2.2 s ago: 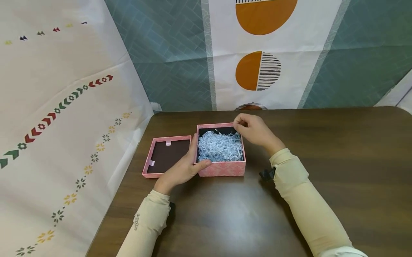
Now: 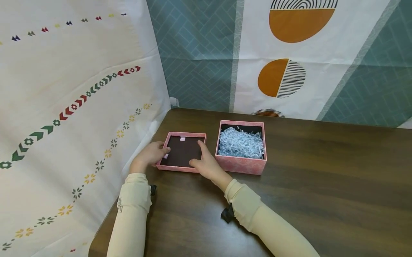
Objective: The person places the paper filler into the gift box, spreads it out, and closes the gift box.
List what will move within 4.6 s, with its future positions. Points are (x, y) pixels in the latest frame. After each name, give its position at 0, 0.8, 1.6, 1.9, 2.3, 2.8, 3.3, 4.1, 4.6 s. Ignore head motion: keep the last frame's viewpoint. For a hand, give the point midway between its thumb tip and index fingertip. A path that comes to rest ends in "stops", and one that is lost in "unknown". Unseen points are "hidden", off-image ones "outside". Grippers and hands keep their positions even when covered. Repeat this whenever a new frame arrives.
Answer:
pink gift box lid with bow: (183, 152) (182, 135) (200, 116) (203, 110) (215, 109) (241, 124) (244, 134) (243, 141) (247, 142)
left hand: (166, 147) (161, 131) (167, 121) (176, 119) (191, 123) (214, 136) (220, 146) (218, 152) (221, 153)
right hand: (193, 150) (192, 140) (220, 118) (225, 119) (235, 120) (259, 133) (260, 145) (259, 152) (264, 153)

